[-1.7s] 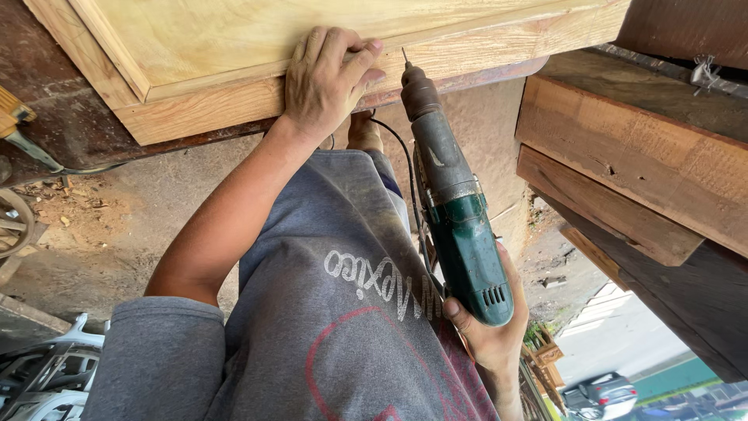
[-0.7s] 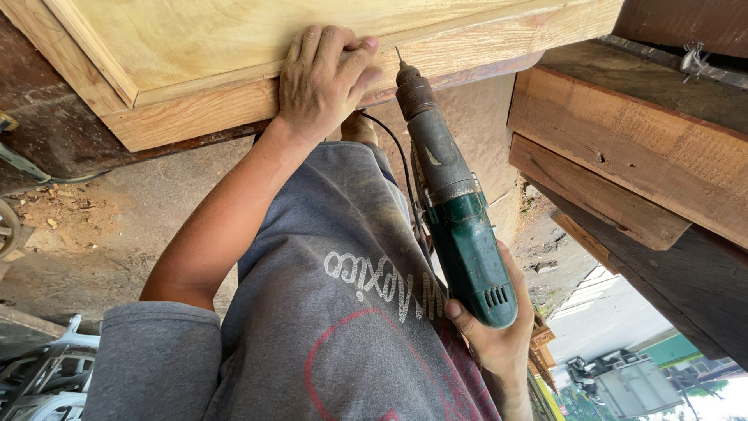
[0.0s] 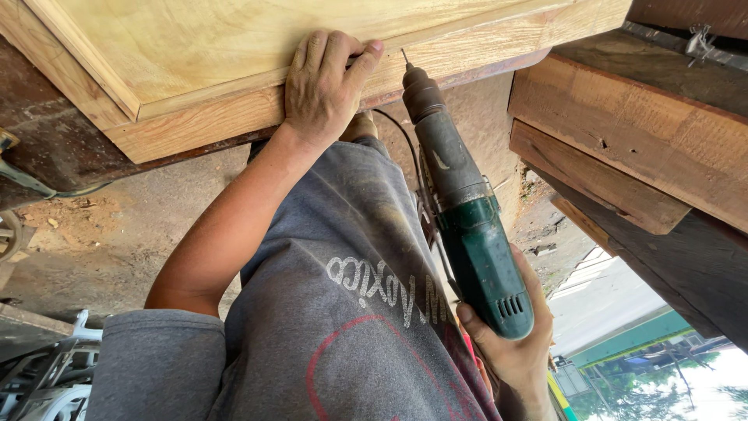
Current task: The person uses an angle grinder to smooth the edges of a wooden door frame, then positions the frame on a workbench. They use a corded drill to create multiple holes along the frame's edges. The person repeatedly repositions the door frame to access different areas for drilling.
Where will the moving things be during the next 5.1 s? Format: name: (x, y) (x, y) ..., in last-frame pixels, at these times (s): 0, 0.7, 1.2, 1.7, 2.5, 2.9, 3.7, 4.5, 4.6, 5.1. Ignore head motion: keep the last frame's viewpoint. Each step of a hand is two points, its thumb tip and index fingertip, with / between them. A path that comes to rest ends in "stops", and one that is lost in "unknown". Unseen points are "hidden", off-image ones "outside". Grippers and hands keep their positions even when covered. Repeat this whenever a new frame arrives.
green corded drill: (464, 208) (462, 208) (464, 209) (461, 208) (461, 206) (460, 204) (458, 189) (495, 277) (513, 285) (518, 286)
left hand: (368, 58)/(378, 42) (366, 58)/(381, 39) (367, 60)/(382, 38) (366, 61)/(382, 39) (365, 61)/(384, 36) (366, 60)/(383, 36) (373, 52)/(373, 48) (358, 79)/(352, 42) (311, 104)/(271, 70) (220, 146)/(122, 132)
right hand: (462, 310)/(512, 250) (458, 307)/(509, 247) (458, 310)/(511, 249) (458, 308)/(506, 249) (459, 304)/(506, 244) (456, 300)/(505, 241) (452, 289)/(501, 228) (483, 354)/(523, 297) (495, 354)/(530, 301) (506, 330)/(536, 292)

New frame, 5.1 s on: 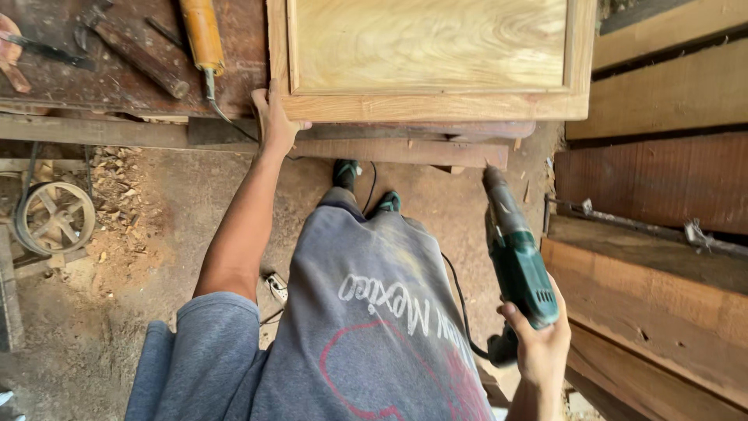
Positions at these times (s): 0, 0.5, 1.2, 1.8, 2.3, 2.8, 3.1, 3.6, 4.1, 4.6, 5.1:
green corded drill: (515, 248) (430, 210) (322, 147) (316, 142) (316, 142) (315, 138) (314, 136) (316, 139) (320, 143) stops
left hand: (308, 123)/(273, 75) (294, 106)/(288, 82) (300, 93)/(289, 65) (295, 90)/(292, 89) stops
right hand: (505, 306)/(537, 272) (422, 277)/(462, 238) (285, 195)/(351, 177) (269, 178)/(339, 174) (267, 177)/(341, 173) (265, 171)/(339, 170) (265, 166)/(339, 167) (266, 171)/(338, 168) (269, 176)/(341, 174) (272, 177)/(341, 173) (281, 179)/(344, 164)

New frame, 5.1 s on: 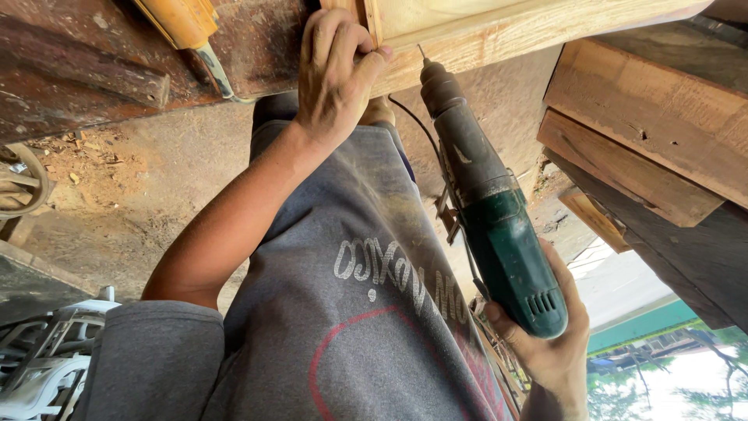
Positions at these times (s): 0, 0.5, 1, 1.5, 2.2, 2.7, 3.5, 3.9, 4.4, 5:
green corded drill: (491, 202) (483, 204) (479, 206) (481, 205) (480, 206) (479, 205) (475, 196) (475, 191) (491, 242) (568, 268)
left hand: (376, 56)/(382, 52) (377, 56)/(381, 53) (377, 57)/(386, 48) (377, 55)/(388, 46) (376, 54)/(389, 47) (373, 57)/(391, 46) (376, 57)/(389, 49) (396, 61)/(380, 55) (398, 56)/(379, 57) (463, 132)/(462, 110)
right hand: (492, 310)/(536, 245) (481, 308)/(526, 245) (478, 306)/(523, 247) (480, 307)/(526, 246) (479, 307)/(527, 246) (480, 303)/(526, 243) (474, 295)/(519, 235) (467, 288)/(514, 226) (486, 331)/(531, 269) (558, 290)/(563, 274)

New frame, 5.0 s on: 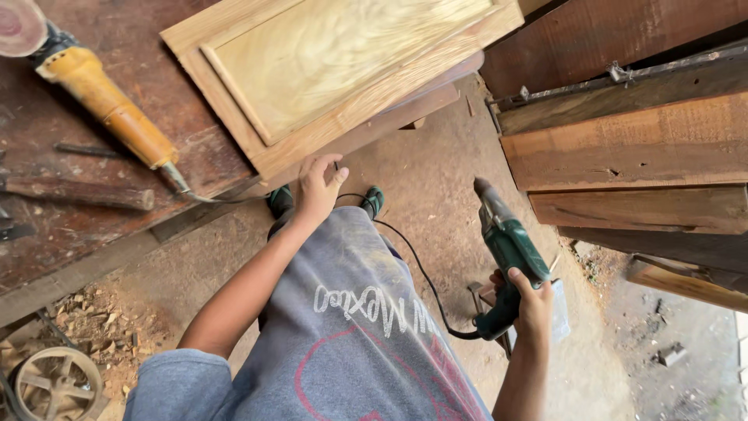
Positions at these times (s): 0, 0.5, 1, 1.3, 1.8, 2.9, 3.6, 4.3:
green corded drill: (510, 248) (529, 290) (542, 277) (560, 255) (601, 223) (614, 126) (643, 150) (588, 150)
wooden panel door frame: (348, 56) (348, 56) (358, 35) (346, 16) (336, 24) (414, 77) (375, 22) (368, 33)
left hand: (343, 167)/(335, 155) (354, 145)/(348, 148) (310, 129)/(311, 131) (310, 108)/(311, 114) (515, 31)/(515, 39) (486, 158)/(461, 153) (353, 142)/(345, 140) (533, 111)/(533, 131)
right hand: (511, 271)/(516, 260) (532, 287)/(534, 283) (551, 276)/(548, 273) (576, 251)/(564, 251) (615, 221)/(594, 225) (627, 120)/(619, 119) (651, 150)/(647, 147) (589, 180)/(600, 152)

